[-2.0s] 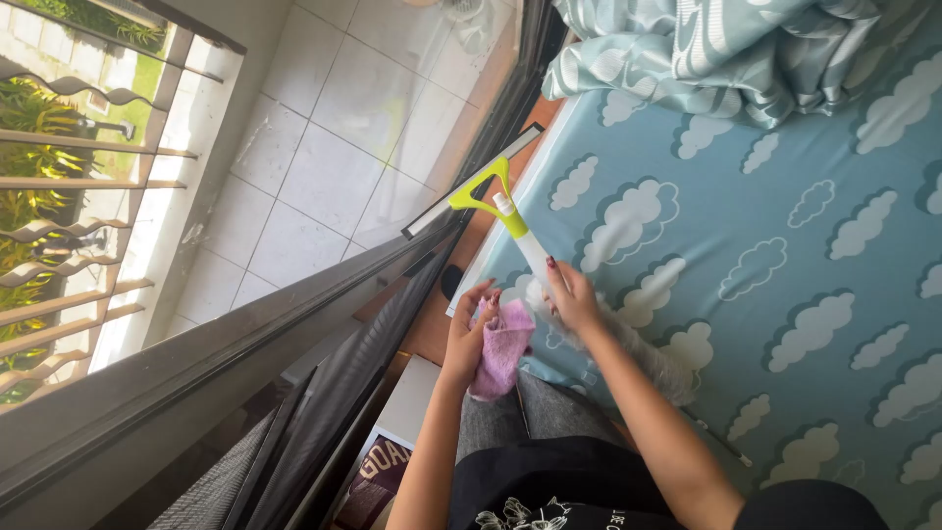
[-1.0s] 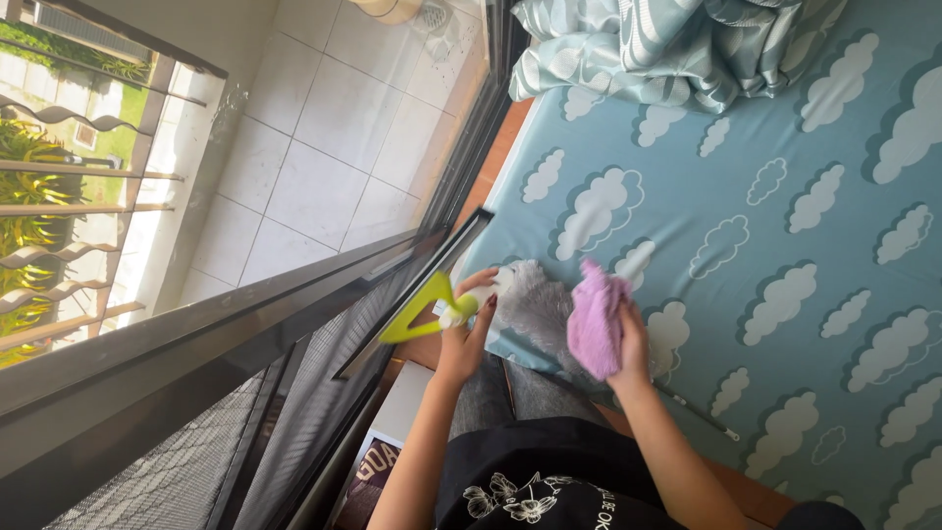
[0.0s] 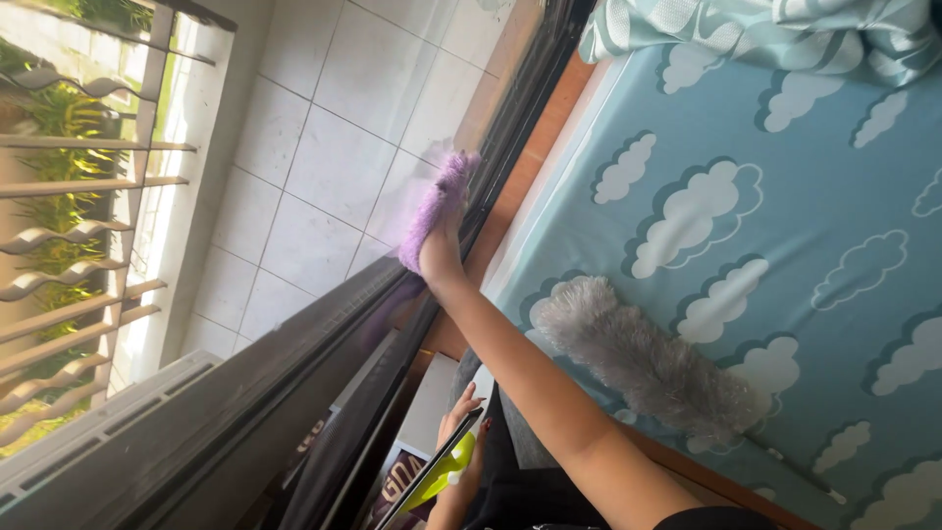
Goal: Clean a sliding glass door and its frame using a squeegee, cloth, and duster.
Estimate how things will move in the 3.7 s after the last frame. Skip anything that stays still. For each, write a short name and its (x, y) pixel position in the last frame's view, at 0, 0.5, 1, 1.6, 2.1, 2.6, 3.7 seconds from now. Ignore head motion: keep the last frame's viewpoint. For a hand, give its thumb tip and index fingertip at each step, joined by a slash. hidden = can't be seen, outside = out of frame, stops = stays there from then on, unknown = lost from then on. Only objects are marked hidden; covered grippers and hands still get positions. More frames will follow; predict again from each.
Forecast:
green and white spray squeegee: (462, 449) (461, 423) (451, 421) (449, 414) (445, 407) (443, 403) (439, 415)
purple cloth: (431, 211) (456, 202) (438, 219) (454, 196) (463, 206) (476, 175) (494, 125)
left hand: (485, 424)/(478, 401) (488, 397)/(482, 379) (478, 402)/(470, 384) (479, 396)/(472, 376) (457, 382)/(452, 374) (449, 413)/(448, 403) (455, 400)/(454, 399)
right hand: (436, 198)/(462, 178) (467, 184)/(470, 192) (452, 197)/(452, 190) (465, 183)/(466, 169) (478, 190)/(471, 188) (489, 168)/(488, 161) (510, 106)/(514, 100)

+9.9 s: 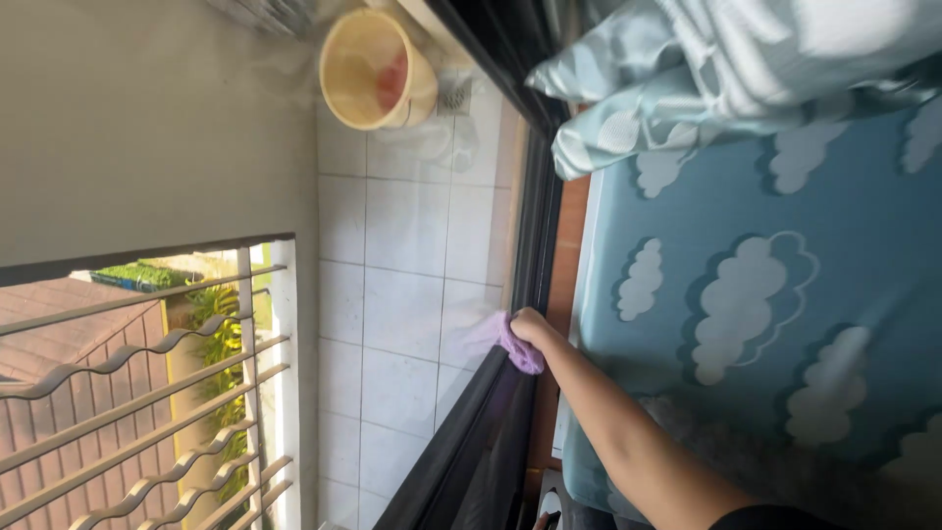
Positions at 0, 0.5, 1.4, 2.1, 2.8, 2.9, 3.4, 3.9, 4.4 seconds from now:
purple cloth: (514, 343) outside hidden hidden hidden hidden hidden hidden hidden
right hand: (510, 324)/(505, 333) (658, 493)/(620, 458) unknown

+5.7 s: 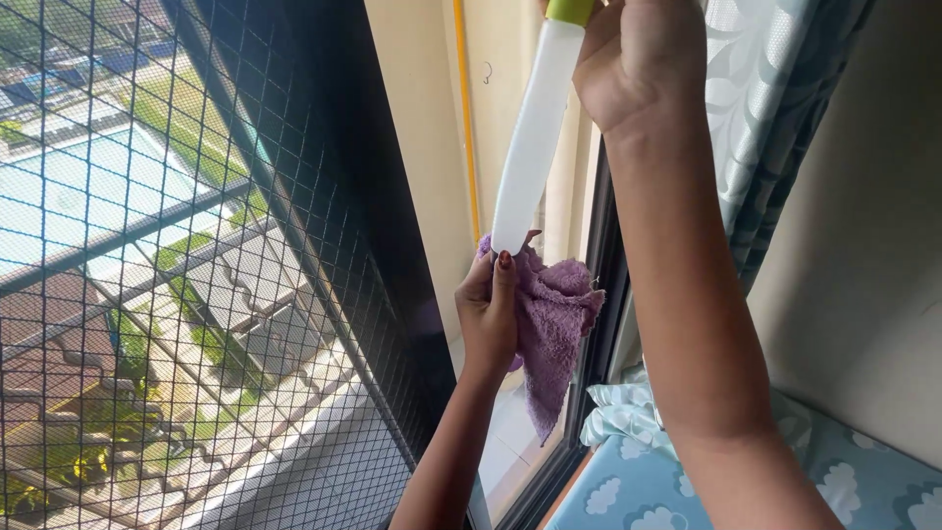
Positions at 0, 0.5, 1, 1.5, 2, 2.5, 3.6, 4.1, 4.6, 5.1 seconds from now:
green and white spray squeegee: (568, 15) (588, 23) (547, 91) (570, 52) (641, 75) (608, 242) (671, 242) (707, 162) (640, 41) (683, 86)
purple cloth: (552, 324) (560, 338) (559, 305) (554, 289) (591, 349) (585, 435) (527, 398) (520, 389) (524, 374) (560, 413)
left hand: (506, 257)/(527, 264) (516, 270)/(540, 260) (531, 233)/(551, 221) (526, 212)/(542, 198) (577, 287)/(593, 275) (577, 381)/(594, 365) (529, 372)/(524, 347) (521, 364)/(519, 341) (529, 352)/(522, 323) (577, 418)/(571, 388)
right hand: outside (552, 9)/outside outside/(542, 38) outside/(580, 32) (617, 35)/(633, 19) (587, 219)/(610, 180) (654, 231)/(676, 209) (693, 141)/(721, 124) outside outside

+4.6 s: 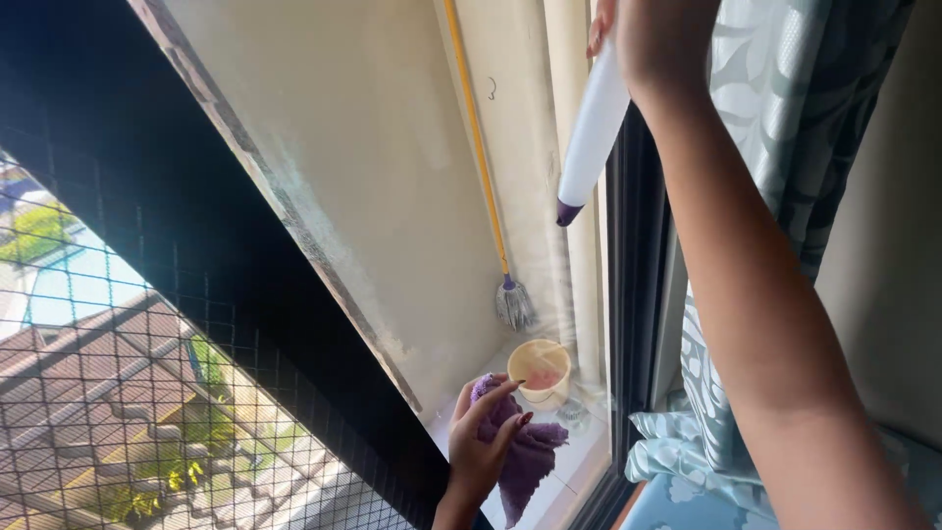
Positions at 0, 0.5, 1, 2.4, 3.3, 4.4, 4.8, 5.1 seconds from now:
green and white spray squeegee: (609, 66) (684, 97) (669, 259) hidden (464, 79) (479, 234) (494, 288) (509, 331)
purple cloth: (520, 446) (566, 488) (568, 499) hidden (575, 486) outside outside outside
left hand: (525, 419)/(515, 386) (585, 494)/(578, 457) (580, 489)/(576, 455) unknown
right hand: outside outside (651, 255)/(663, 223) unknown

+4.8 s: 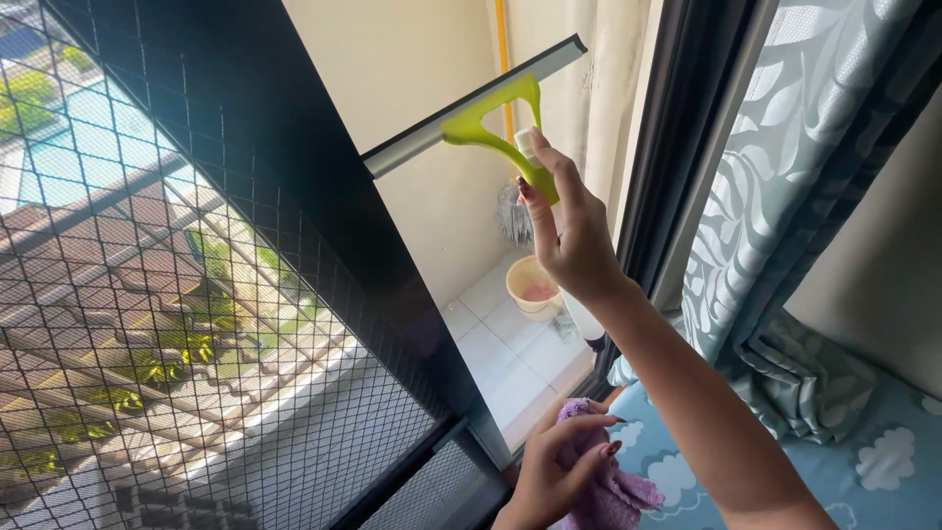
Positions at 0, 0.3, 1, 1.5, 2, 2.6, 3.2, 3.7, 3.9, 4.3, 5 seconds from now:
green and white spray squeegee: (542, 183) (547, 233) (546, 296) (543, 320) (544, 351) (551, 385) (629, 400) (622, 423) (617, 431) (629, 443) (624, 485)
purple cloth: (601, 471) (585, 475) (575, 467) (568, 474) (560, 483) (548, 508) (555, 505) outside outside outside (670, 458)
left hand: (607, 447)/(615, 425) (588, 439)/(592, 417) (566, 425)/(568, 401) (564, 429)/(561, 402) (555, 441)/(549, 420) (541, 465)/(535, 445) (551, 467)/(543, 449) (660, 514)/(637, 480) (644, 521)/(631, 498) (617, 524)/(610, 500) outside/(579, 512)
right hand: (526, 189)/(531, 142) (531, 237)/(537, 197) (537, 300)/(540, 267) (534, 323)/(541, 294) (534, 355)/(540, 330) (547, 388)/(549, 368) (627, 406)/(626, 386) (635, 415)/(614, 395) (633, 427)/(619, 414) (613, 507)/(591, 517) (663, 461)/(674, 436)

